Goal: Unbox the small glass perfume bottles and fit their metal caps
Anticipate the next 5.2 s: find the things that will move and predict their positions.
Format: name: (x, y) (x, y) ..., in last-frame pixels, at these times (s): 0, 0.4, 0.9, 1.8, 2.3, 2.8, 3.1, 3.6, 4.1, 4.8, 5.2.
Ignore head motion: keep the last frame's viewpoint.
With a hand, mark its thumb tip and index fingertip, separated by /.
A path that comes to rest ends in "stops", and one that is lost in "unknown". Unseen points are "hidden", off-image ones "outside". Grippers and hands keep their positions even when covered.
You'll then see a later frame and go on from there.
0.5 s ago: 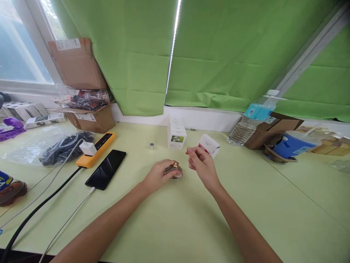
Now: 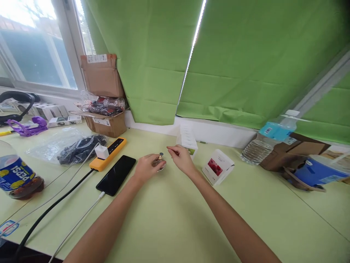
round glass perfume bottle with pink label: (159, 164) (154, 155) (151, 150) (155, 148) (157, 148) stops
small silver metal cap: (161, 155) (161, 155) (161, 155) (162, 153) (161, 153) (160, 155) (160, 156) (159, 158) (174, 172) (172, 169) (169, 166)
white perfume box with red flower picture: (218, 167) (218, 167) (218, 167) (218, 167) (218, 167) (218, 167) (218, 167) (218, 167) (219, 167) (220, 160) (224, 159)
left hand: (164, 162)/(162, 160) (157, 159)/(155, 149) (152, 156)/(150, 145) (156, 154)/(156, 146) (157, 151)/(157, 145) (153, 150)/(152, 143) (164, 156)/(163, 150) (164, 160)/(164, 160) (182, 176)/(180, 171) (179, 176)/(179, 169) (174, 170)/(178, 168)
right hand: (169, 151)/(167, 149) (164, 153)/(161, 152) (165, 153)/(163, 151) (162, 155)/(161, 151) (161, 156)/(162, 156) (165, 157)/(164, 156) (168, 172)/(164, 172) (181, 183)/(173, 178) (221, 162)/(237, 152) (218, 166)/(241, 158) (203, 163)/(200, 152)

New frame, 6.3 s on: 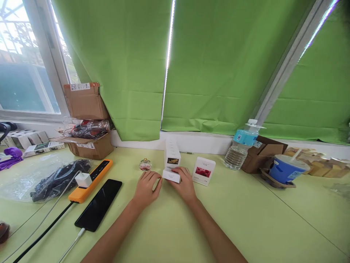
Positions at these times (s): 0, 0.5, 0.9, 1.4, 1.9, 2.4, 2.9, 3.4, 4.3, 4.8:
small silver metal cap: (138, 179) (127, 178) stops
white perfume box with green flower picture: (171, 176) (171, 186) (173, 186) (176, 192) (175, 190) (173, 191) (178, 186) (179, 188) (176, 188) (175, 190)
left hand: (163, 181)/(163, 182) (167, 180)/(166, 188) (171, 184)/(168, 188) (174, 189)/(174, 188) (172, 190)/(171, 182) (168, 191)/(169, 182) (173, 190)/(172, 189) (174, 189)/(176, 188) (168, 194)/(171, 193) (164, 195)/(169, 193)
right hand: (170, 177)/(173, 170) (172, 187)/(170, 178) (176, 193)/(171, 175) (170, 210)/(172, 181) (167, 205)/(172, 182) (167, 206)/(172, 183) (172, 196)/(178, 179) (171, 198)/(176, 181) (170, 200)/(176, 181) (170, 203)/(175, 182)

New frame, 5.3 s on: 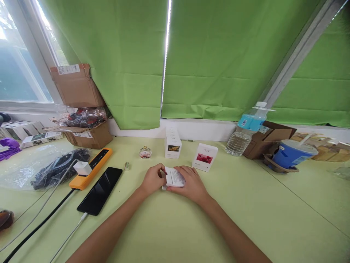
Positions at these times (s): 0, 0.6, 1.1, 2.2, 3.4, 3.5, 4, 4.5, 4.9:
white perfume box with green flower picture: (174, 178) (173, 179) (170, 181) (170, 180) (178, 174) (179, 174) (181, 172) (178, 175) (174, 181)
small silver metal cap: hidden hidden hidden hidden (162, 169) (159, 167) (149, 166) (143, 166) (137, 166)
left hand: (164, 181)/(168, 175) (165, 183)/(167, 184) (168, 183)/(172, 178) (166, 184)/(172, 177) (168, 172)/(168, 168) (164, 168)/(163, 164) (153, 166)/(154, 164) (166, 173)/(168, 172) (168, 184)/(174, 179)
right hand: (170, 189)/(174, 169) (168, 194)/(172, 171) (164, 195)/(169, 172) (165, 196)/(169, 173) (173, 185)/(177, 166) (174, 184)/(178, 166) (176, 182)/(179, 165) (173, 186)/(176, 167) (170, 196)/(171, 172)

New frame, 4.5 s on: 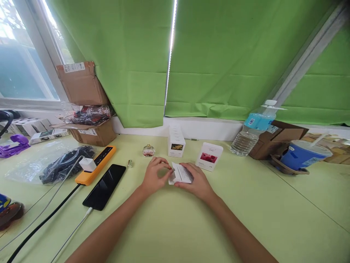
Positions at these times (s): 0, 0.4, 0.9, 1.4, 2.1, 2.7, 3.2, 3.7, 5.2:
white perfume box with green flower picture: (182, 174) (177, 179) (175, 179) (180, 175) (181, 172) (178, 174) (182, 172) (188, 168) (215, 163)
round glass perfume bottle with green label: hidden hidden hidden hidden (169, 169) (164, 167) (158, 169) (157, 169) (165, 173)
left hand: (169, 172)/(171, 170) (171, 183)/(177, 178) (172, 182)/(179, 178) (171, 178)/(176, 177) (169, 165)/(169, 166) (159, 157)/(161, 160) (156, 157)/(158, 160) (155, 156)/(156, 160) (166, 162)/(168, 163)
right hand: (177, 185)/(180, 166) (172, 195)/(175, 171) (169, 194)/(172, 172) (177, 187)/(180, 167) (176, 183)/(181, 165) (173, 183)/(180, 166) (178, 181)/(181, 164) (186, 177)/(187, 159) (176, 179)/(175, 168)

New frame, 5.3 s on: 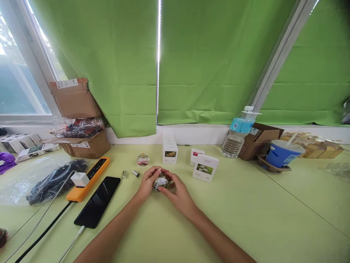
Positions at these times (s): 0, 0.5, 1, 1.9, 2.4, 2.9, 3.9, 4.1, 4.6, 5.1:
round glass perfume bottle with green label: (161, 183) (168, 189) (171, 190) (168, 188) (168, 190) (171, 183) (176, 180) (173, 179) (170, 178) (164, 179)
left hand: (161, 171)/(164, 171) (168, 176)/(173, 174) (168, 175)/(176, 175) (167, 173)/(170, 178) (160, 168)/(162, 173) (155, 174)/(154, 176) (155, 176)/(157, 172) (148, 169)/(148, 163) (151, 171)/(154, 166) (163, 183)/(164, 176)
right hand: (162, 189)/(164, 173) (170, 186)/(165, 181) (171, 184)/(165, 181) (166, 182)/(164, 183) (165, 184)/(164, 186) (170, 180)/(172, 179) (175, 182)/(175, 176) (173, 182)/(172, 173) (172, 182)/(171, 168) (169, 185)/(168, 168)

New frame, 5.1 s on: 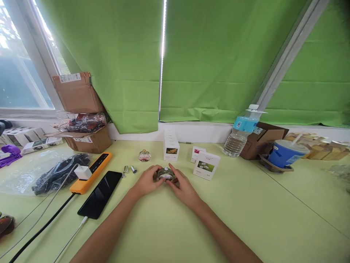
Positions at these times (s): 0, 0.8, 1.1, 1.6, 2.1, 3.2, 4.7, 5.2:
round glass perfume bottle with green label: (165, 175) (152, 163) (149, 162) (145, 159) (144, 158) (145, 155) stops
left hand: (164, 179)/(165, 172) (151, 167)/(150, 158) (147, 167)/(148, 157) (143, 164)/(141, 158) (142, 163)/(138, 155) (152, 157)/(139, 152) (171, 169)/(176, 157) (171, 163)/(176, 146)
right hand: (170, 181)/(170, 165) (173, 181)/(171, 168) (173, 181)/(172, 168) (174, 181)/(171, 168) (174, 182)/(171, 169) (174, 182)/(170, 169) (175, 183)/(168, 175) (174, 182)/(169, 180)

